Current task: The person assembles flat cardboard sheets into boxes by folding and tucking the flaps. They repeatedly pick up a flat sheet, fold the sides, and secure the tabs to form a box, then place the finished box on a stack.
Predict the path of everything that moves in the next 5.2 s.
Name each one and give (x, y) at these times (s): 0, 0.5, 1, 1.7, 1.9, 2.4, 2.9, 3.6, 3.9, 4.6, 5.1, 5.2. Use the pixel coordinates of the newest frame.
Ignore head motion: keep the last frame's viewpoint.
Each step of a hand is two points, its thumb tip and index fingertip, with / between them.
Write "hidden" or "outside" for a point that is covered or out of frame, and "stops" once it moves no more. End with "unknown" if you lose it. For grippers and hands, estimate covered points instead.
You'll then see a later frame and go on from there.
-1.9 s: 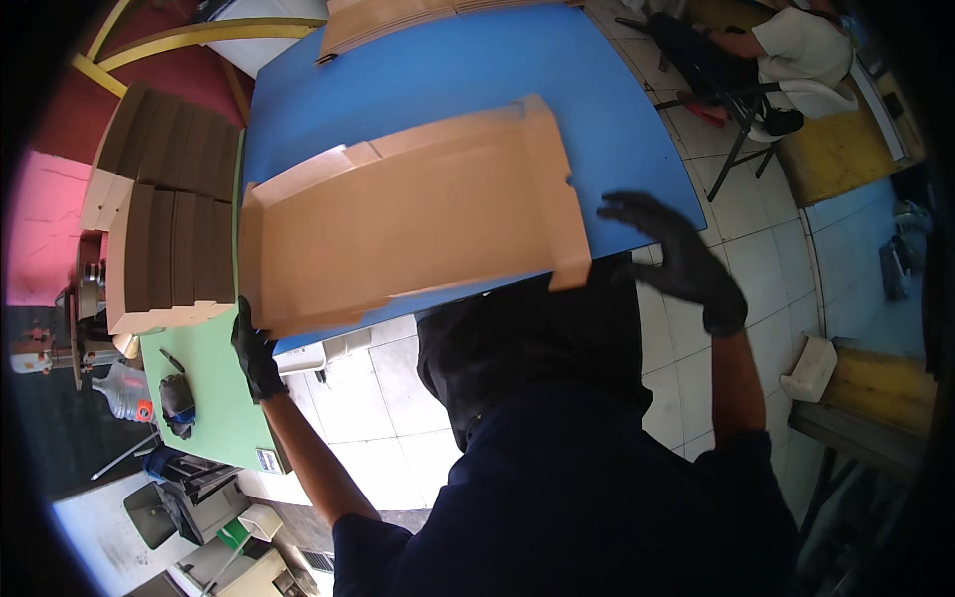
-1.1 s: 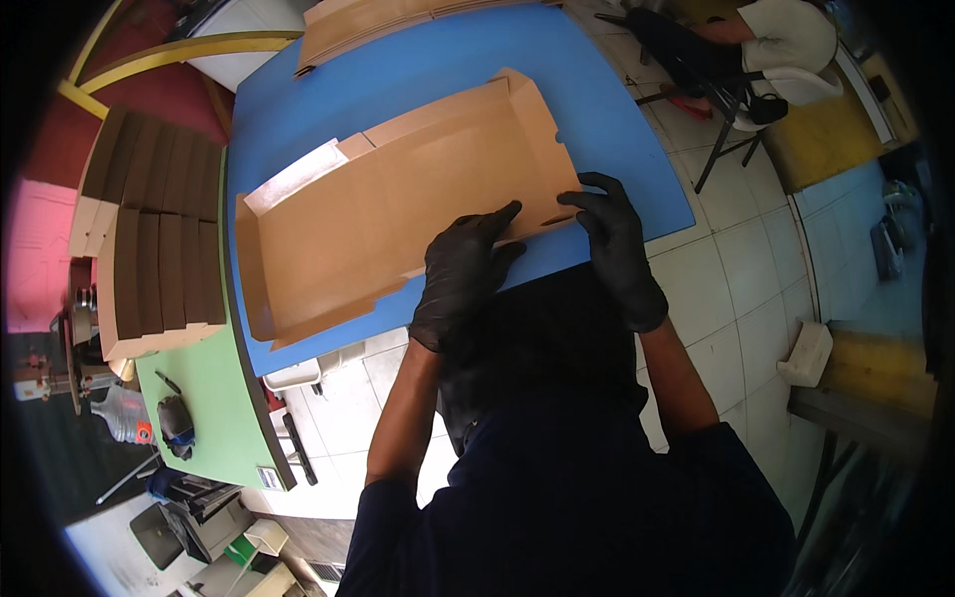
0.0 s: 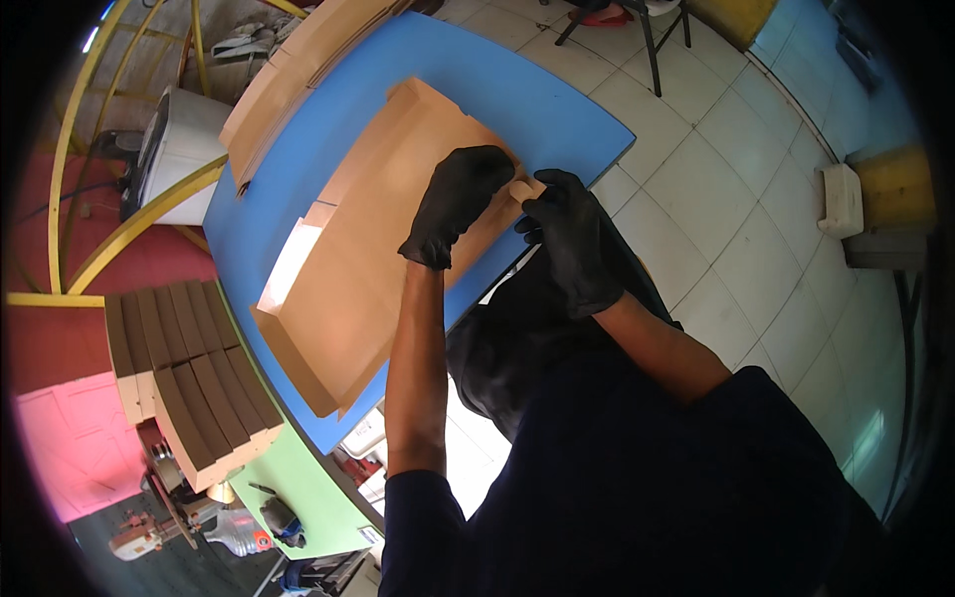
partly folded brown cardboard box: (379, 242) (378, 242) (379, 244) (373, 256) (396, 261) (375, 195) stops
left hand: (506, 175)/(506, 171) (494, 169)/(494, 169) (504, 173)/(506, 173) (505, 190)/(503, 185) (572, 263)/(577, 253) (547, 298)/(533, 281) (497, 315)/(490, 322) (467, 294)/(463, 298) (461, 291)/(460, 289) (468, 295)/(466, 288) (469, 285)/(466, 286) (470, 285)/(466, 287)
right hand: (525, 198)/(531, 180) (519, 192)/(528, 172) (521, 188)/(530, 168) (564, 164)/(563, 148) (549, 143)/(555, 106) (513, 237)/(501, 212) (502, 246)/(494, 218) (485, 285)/(481, 251) (481, 279)/(478, 250) (491, 278)/(477, 237) stops

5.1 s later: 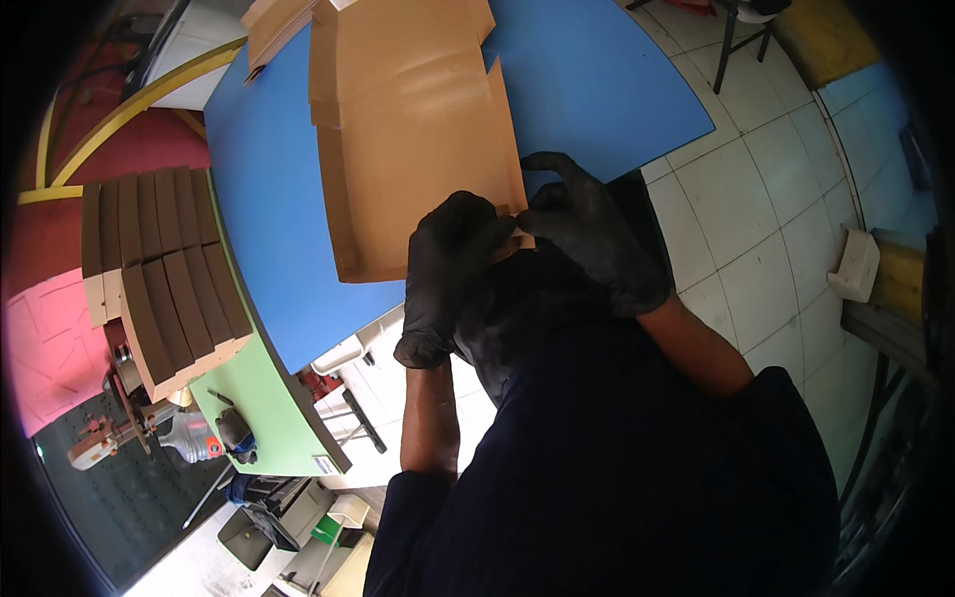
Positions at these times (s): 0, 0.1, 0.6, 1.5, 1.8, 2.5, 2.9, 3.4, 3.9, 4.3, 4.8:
partly folded brown cardboard box: (409, 97) (408, 97) (413, 94) (417, 96) (415, 96) (384, 192) (393, 194) (390, 177) (411, 155) stops
left hand: (496, 225)/(491, 224) (496, 225)/(490, 225) (499, 220)/(502, 210) (514, 235)/(517, 223) (524, 223)/(520, 212) (386, 333)/(353, 301) (512, 253)/(519, 227) (548, 158)/(554, 140) (599, 123)/(587, 125) (581, 110)/(577, 108) (577, 107)/(578, 111)
right hand: (526, 222)/(523, 173) (524, 224)/(520, 174) (514, 217)/(512, 167) (538, 224)/(532, 158) (533, 223)/(531, 156) (641, 149)/(589, 106) (623, 194)/(609, 172) (604, 148)/(611, 97) (578, 140)/(593, 108) (596, 141)/(614, 118) (590, 130)/(607, 113)

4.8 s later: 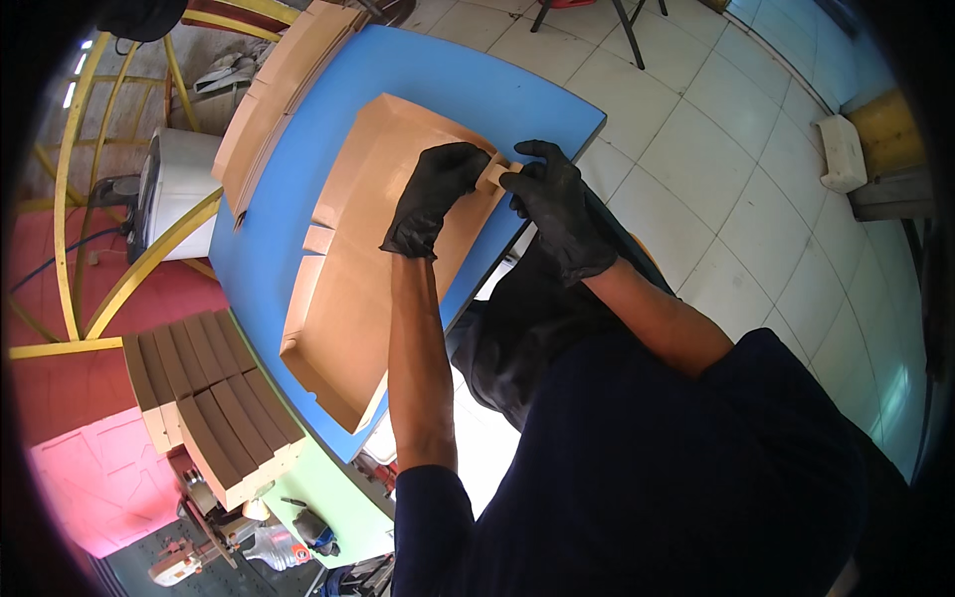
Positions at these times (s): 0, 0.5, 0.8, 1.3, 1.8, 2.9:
partly folded brown cardboard box: (376, 257) (374, 258) (399, 265) (352, 212) (352, 222) (346, 219)
left hand: (484, 162)/(490, 163) (490, 171)/(487, 166) (554, 269)/(559, 245) (499, 295)/(494, 287) (466, 286)/(462, 301) (462, 290)/(463, 281)
right hand: (501, 176)/(516, 152) (524, 165)/(528, 141) (521, 126)/(521, 91) (496, 223)/(483, 209) (478, 276)/(463, 244) (464, 283)/(456, 254)

